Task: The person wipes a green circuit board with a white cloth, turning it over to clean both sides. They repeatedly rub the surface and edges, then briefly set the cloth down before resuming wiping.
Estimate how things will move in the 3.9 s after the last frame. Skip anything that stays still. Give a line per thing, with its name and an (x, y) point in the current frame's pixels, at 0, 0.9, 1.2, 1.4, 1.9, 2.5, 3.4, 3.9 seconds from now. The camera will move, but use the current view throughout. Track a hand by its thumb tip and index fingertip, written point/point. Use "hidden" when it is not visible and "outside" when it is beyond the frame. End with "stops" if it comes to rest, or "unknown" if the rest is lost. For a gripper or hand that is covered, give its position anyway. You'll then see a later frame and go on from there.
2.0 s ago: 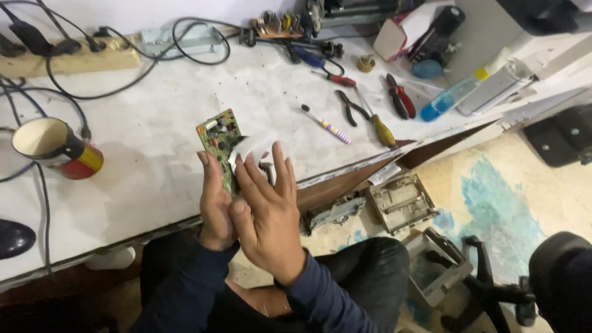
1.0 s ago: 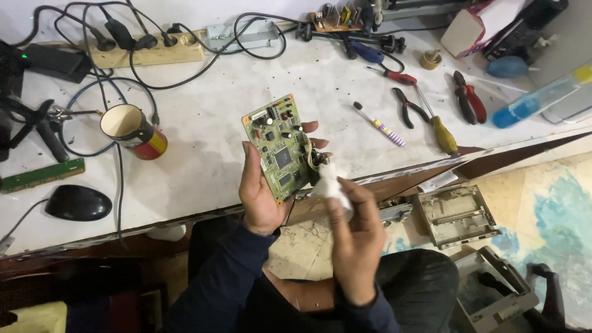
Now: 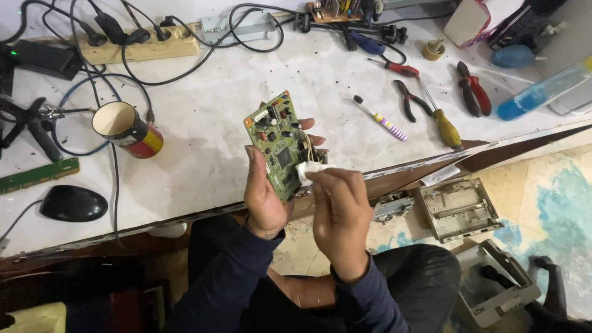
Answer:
green circuit board: (279, 145) (281, 145) (285, 148) (291, 150) (299, 144) stops
white cloth: (312, 172) (370, 210) (362, 210) (333, 203) (300, 184) (319, 174) stops
left hand: (251, 152)/(279, 131) (231, 142)/(291, 107) (243, 140)/(301, 112) (255, 141)/(276, 96) (273, 155)/(292, 112) (281, 157)/(297, 110) (292, 163)/(304, 119) (289, 167)/(299, 122)
right hand: (315, 184)/(304, 178) (390, 204)/(384, 206) (365, 208)/(369, 198) (330, 207)/(335, 184) (311, 181)/(297, 166) (309, 169)/(308, 154) (311, 173)/(315, 161) (311, 166)/(307, 161)

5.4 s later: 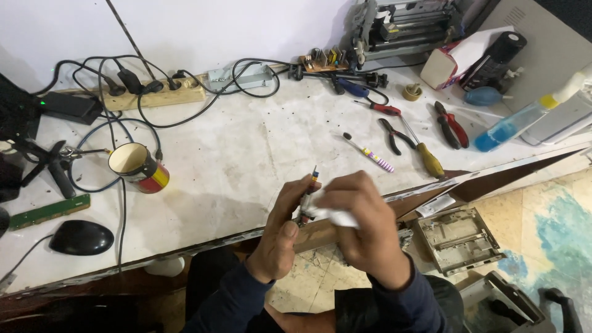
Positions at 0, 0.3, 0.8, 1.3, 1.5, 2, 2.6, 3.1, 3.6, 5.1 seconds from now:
green circuit board: (307, 199) (306, 208) (282, 208) (280, 197) (300, 176) (282, 193) (278, 196) (154, 207) (126, 260) (142, 240)
white cloth: (329, 214) (322, 212) (377, 193) (354, 216) (345, 225) (323, 246) (344, 242) (355, 180) (301, 162) (326, 238)
left hand: (288, 221)/(308, 179) (289, 224)/(308, 183) (241, 192)/(301, 170) (240, 184)/(294, 160) (264, 178)/(272, 157) (246, 171)/(290, 154) (229, 168)/(297, 155) (73, 221)/(168, 160) (66, 252)/(135, 214) (75, 253)/(148, 201)
right hand: (337, 204)/(322, 202) (317, 202)/(311, 202) (375, 184)/(375, 173) (317, 234)/(312, 229) (320, 219)/(327, 221) (311, 252)/(314, 216) (336, 240)/(339, 236) (356, 180)/(354, 175) (305, 168)/(300, 164) (338, 245)/(330, 239)

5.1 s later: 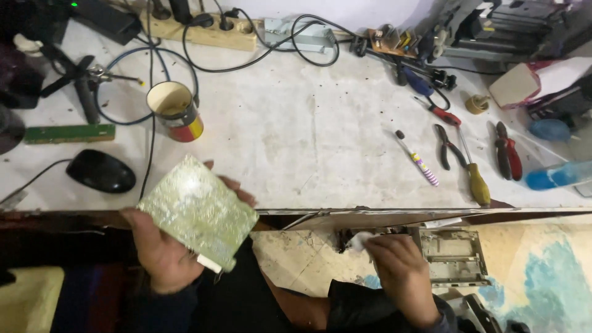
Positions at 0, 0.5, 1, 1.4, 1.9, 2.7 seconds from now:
green circuit board: (198, 212) (98, 267) (117, 237) (130, 243) (222, 187) (365, 133)
white cloth: (361, 240) (330, 202) (301, 167) (279, 140) (335, 276) hidden
left hand: (126, 213)/(208, 166) outside/(105, 202) (13, 250)/(125, 185) (22, 256)/(136, 187) (149, 179)/(239, 136) (336, 126)/(383, 83)
right hand: (371, 251)/(366, 243) (318, 109)/(310, 103) (300, 251)/(291, 257) (299, 164)/(287, 152) (337, 270)/(323, 271) (338, 251)/(319, 261)

